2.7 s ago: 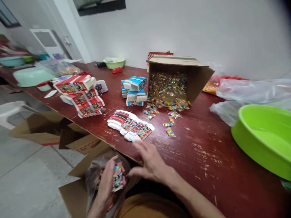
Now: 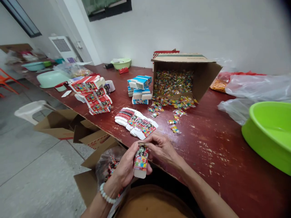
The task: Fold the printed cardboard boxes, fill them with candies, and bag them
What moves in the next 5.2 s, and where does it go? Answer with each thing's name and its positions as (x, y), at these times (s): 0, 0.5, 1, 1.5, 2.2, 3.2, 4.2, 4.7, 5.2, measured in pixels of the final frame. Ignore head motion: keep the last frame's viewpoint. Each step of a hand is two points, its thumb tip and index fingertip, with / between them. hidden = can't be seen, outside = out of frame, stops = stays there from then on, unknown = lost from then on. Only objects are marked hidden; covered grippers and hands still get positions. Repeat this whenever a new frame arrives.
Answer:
red printed candy box: (141, 159) (141, 155) (141, 156) (147, 164) (137, 175) (142, 170) (141, 172) (134, 162) hidden
small clear candy packet: (175, 129) (175, 129) (175, 129) (175, 129) (154, 150) hidden hidden hidden hidden
left hand: (140, 142)/(145, 144) (137, 138)/(149, 146) (140, 140)/(148, 141) (149, 149)/(150, 143) (145, 177)/(146, 170) (143, 153)/(148, 153) (138, 150)/(150, 148) (133, 145)/(138, 140) (116, 145)/(118, 141)
right hand: (144, 143)/(144, 146) (142, 143)/(144, 143) (142, 144)/(144, 146) (149, 144)/(147, 147) (158, 148)/(153, 147) (145, 156)/(145, 157) (141, 158)/(142, 161) (133, 176)/(129, 147) (148, 131)/(156, 120)

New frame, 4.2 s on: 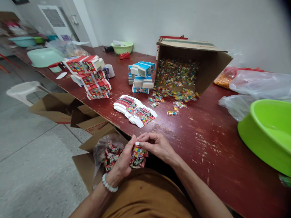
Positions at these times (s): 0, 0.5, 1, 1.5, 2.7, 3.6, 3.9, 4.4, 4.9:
red printed candy box: (137, 156) (131, 147) hidden hidden hidden hidden hidden hidden hidden
red printed candy box: (145, 115) (145, 115) (145, 115) (147, 116) (147, 134) (142, 141) (142, 138) (140, 139) (138, 163)
left hand: (136, 136)/(147, 135) (130, 131)/(136, 127) (113, 130)/(115, 126) (137, 121)/(135, 112) (148, 133)/(140, 123) (143, 127)/(146, 130) (139, 121)/(149, 130) (141, 122)/(149, 132) (140, 163)/(139, 158)
right hand: (139, 143)/(139, 146) (129, 159)/(127, 132) (146, 120)/(155, 110) (155, 111)/(156, 113) (150, 125)/(150, 122) (147, 128)/(145, 129) (144, 127)/(144, 128) (144, 131)/(140, 130) (170, 115)/(169, 115)

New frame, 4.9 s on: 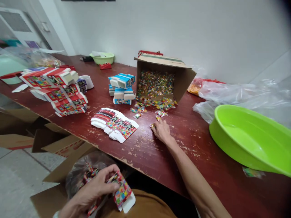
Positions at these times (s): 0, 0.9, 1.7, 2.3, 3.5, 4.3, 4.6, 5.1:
red printed candy box: (121, 190) (124, 172) (125, 169) (124, 175) (107, 175) hidden hidden hidden
red printed candy box: (126, 128) (126, 128) (126, 128) (126, 128) (126, 128) (128, 131) (125, 168) (122, 167)
small clear candy packet: (153, 125) (130, 155) hidden hidden hidden hidden hidden hidden
left hand: (122, 191)/(121, 185) (130, 173)/(132, 157) (132, 165)/(133, 160) (128, 159)/(130, 156) (108, 160)/(115, 152) (110, 142)/(108, 132) (127, 167)/(141, 165) (132, 168)/(135, 168)
right hand: (153, 127)/(153, 126) (134, 156)/(128, 148) (127, 161)/(131, 155) (131, 159)/(126, 157) (125, 146)/(127, 137) (139, 129)/(140, 130) (132, 145)/(132, 144) (132, 148)/(128, 140)

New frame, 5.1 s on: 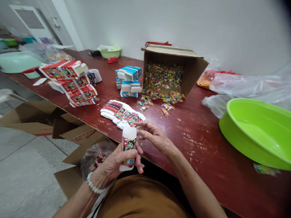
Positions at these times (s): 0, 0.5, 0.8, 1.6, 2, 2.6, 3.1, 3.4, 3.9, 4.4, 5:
red printed candy box: (129, 150) (138, 141) (137, 148) (134, 149) (133, 148) (139, 170) (122, 160) (132, 156) (132, 158) (131, 157) (130, 158)
small clear candy packet: (165, 111) (165, 111) (165, 111) (165, 111) (165, 111) (164, 110) (142, 141) (137, 149) hidden hidden hidden
left hand: (139, 152)/(141, 153) (142, 145)/(133, 131) (139, 143)/(135, 133) (132, 134)/(142, 145) (133, 134)/(142, 145) (141, 162)/(142, 161) (129, 164)/(131, 158) (139, 162)/(140, 152) (135, 143)/(139, 145) (130, 136)/(141, 137) (135, 143)/(140, 135)
right hand: (138, 134)/(134, 127) (140, 132)/(142, 126) (140, 134)/(141, 135) (137, 136)/(137, 140) (137, 135)/(137, 136) (163, 113)/(164, 111) (148, 133)/(145, 135) (138, 143)/(134, 144) (137, 145)/(135, 140) (133, 146)/(132, 145) (134, 149)/(132, 150)

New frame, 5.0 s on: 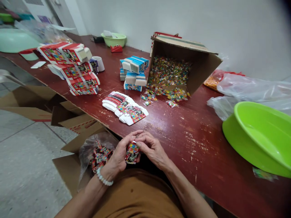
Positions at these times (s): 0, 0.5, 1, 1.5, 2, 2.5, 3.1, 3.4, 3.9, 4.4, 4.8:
red printed candy box: (132, 153) (130, 150) (130, 151) (115, 150) hidden hidden hidden hidden hidden hidden hidden
red printed candy box: (136, 114) (136, 114) (136, 114) (136, 114) (137, 114) (139, 139) (134, 141) (140, 136) (137, 146) (134, 147) (136, 144)
left hand: (137, 137)/(142, 130) (132, 133)/(138, 129) (133, 131)/(140, 130) (114, 140)/(119, 137) (107, 137)/(106, 130) (135, 136)/(142, 134) (149, 144)/(146, 144) (143, 138)/(138, 129) (139, 135)/(137, 132) (136, 131)/(143, 133) (135, 128)/(145, 141)
right hand: (137, 143)/(135, 144) (134, 140)/(133, 139) (132, 141)/(134, 141) (139, 117)/(143, 111) (144, 113)/(149, 110) (148, 122)/(148, 124) (142, 134)/(137, 130) (143, 128)/(142, 131) (143, 131)/(145, 132) (140, 135)/(138, 137) (138, 131)/(139, 132)

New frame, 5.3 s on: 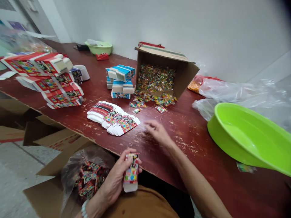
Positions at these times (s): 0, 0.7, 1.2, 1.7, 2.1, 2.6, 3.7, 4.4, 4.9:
red printed candy box: (131, 171) (120, 165) (128, 161) (125, 167) (123, 175) (122, 170) (121, 169) (115, 166) (97, 172)
small clear candy packet: (160, 109) (158, 119) (139, 147) hidden hidden hidden hidden hidden hidden
left hand: (134, 157)/(136, 152) (124, 167)/(128, 157) (130, 167)/(135, 156) (126, 150)/(132, 150) (126, 148)/(135, 158) (121, 146)/(135, 148) (120, 148)/(131, 146) (115, 147)/(122, 142) (98, 159)/(100, 154)
right hand: (146, 126)/(144, 124) (158, 121)/(157, 122) (141, 148)/(136, 144) (133, 151)/(133, 138) (128, 159)/(124, 158) (123, 155)/(124, 157) (121, 159)/(122, 159) (111, 183)/(114, 147) (122, 138)/(129, 120)

